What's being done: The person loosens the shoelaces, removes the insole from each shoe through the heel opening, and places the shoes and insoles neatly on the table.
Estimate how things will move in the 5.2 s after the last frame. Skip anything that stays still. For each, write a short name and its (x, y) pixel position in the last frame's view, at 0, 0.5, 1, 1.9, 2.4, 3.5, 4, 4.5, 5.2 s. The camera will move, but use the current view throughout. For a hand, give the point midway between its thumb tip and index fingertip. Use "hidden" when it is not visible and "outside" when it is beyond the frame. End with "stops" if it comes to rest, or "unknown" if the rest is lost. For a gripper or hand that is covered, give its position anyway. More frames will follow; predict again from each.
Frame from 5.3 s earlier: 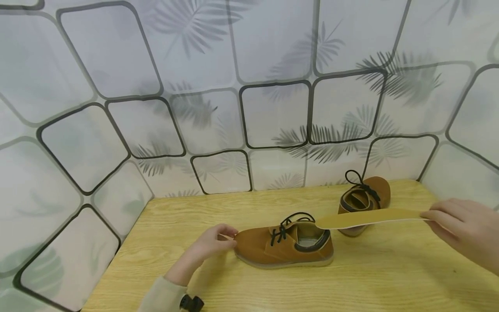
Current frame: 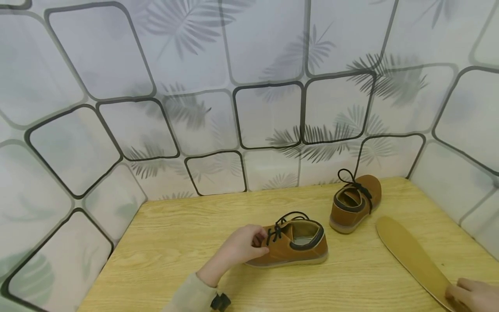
brown shoe with black laces: (282, 245) (282, 245) (282, 245) (282, 245) (282, 245) (282, 245) (278, 243) (278, 242) (272, 237)
left hand: (268, 246) (268, 245) (263, 242) (236, 234) (231, 235) (233, 238) (234, 238) (234, 237) (226, 223)

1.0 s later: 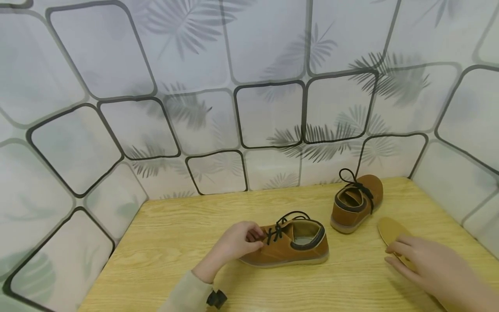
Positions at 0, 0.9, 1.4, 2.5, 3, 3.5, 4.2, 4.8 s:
brown shoe with black laces: (282, 245) (282, 245) (282, 245) (282, 245) (279, 243) (278, 242) (272, 237) (259, 236)
left hand: (264, 242) (237, 234) (232, 235) (234, 237) (234, 238) (234, 237) (227, 223) (219, 211)
right hand: (385, 261) (349, 246) (336, 235) (325, 234) (323, 232) (320, 233) (313, 237) (292, 243)

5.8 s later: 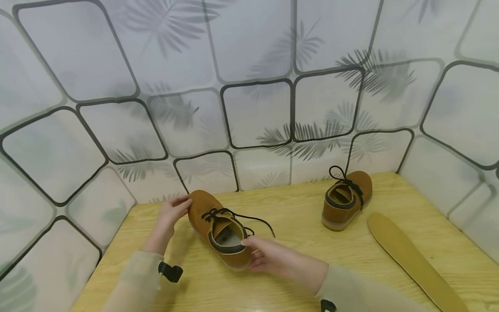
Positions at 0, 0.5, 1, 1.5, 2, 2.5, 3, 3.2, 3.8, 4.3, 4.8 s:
brown shoe with black laces: (220, 231) (205, 232) (197, 231) (197, 234) (193, 237) (193, 237) (186, 235) stops
left hand: (191, 198) (186, 197) (185, 199) (187, 208) (185, 211) (183, 217) (176, 218) (174, 217) (171, 215) (173, 203) (190, 195)
right hand: (241, 247) (221, 252) (206, 251) (201, 250) (197, 251) (193, 242) (185, 242) (182, 242) (195, 238) (213, 228) (230, 210)

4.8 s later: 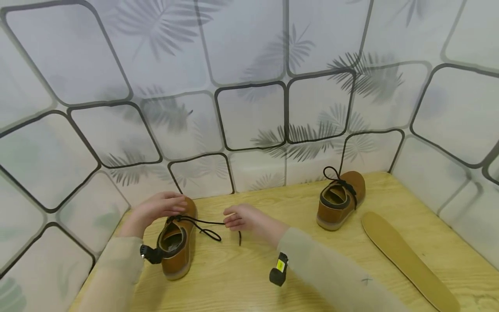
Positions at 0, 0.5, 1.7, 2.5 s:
left hand: (185, 198) (193, 195) (237, 193) (259, 200)
right hand: (225, 213) (241, 196) (286, 173) (317, 167)

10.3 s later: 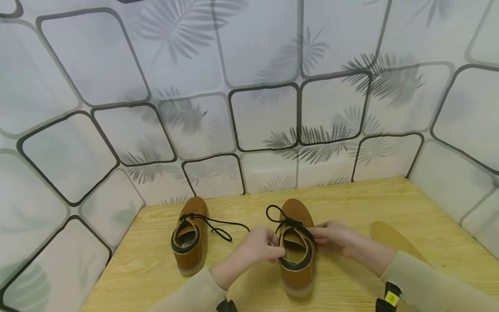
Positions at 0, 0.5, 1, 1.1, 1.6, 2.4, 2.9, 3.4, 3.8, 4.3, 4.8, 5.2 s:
brown shoe with black laces: (296, 246) (295, 259) (296, 263) (296, 263) (296, 263) (296, 263) (297, 262) (298, 262) (299, 264) (299, 265) (297, 267) (294, 266)
left hand: (281, 252) (284, 272) (288, 284) (287, 282) (277, 264) (263, 229) (266, 223) (266, 221) (262, 225) (254, 237) (247, 256) (243, 268)
right hand: (307, 232) (303, 239) (300, 243) (300, 242) (305, 243) (316, 259) (315, 263) (317, 263) (319, 261) (322, 252) (320, 248) (314, 247)

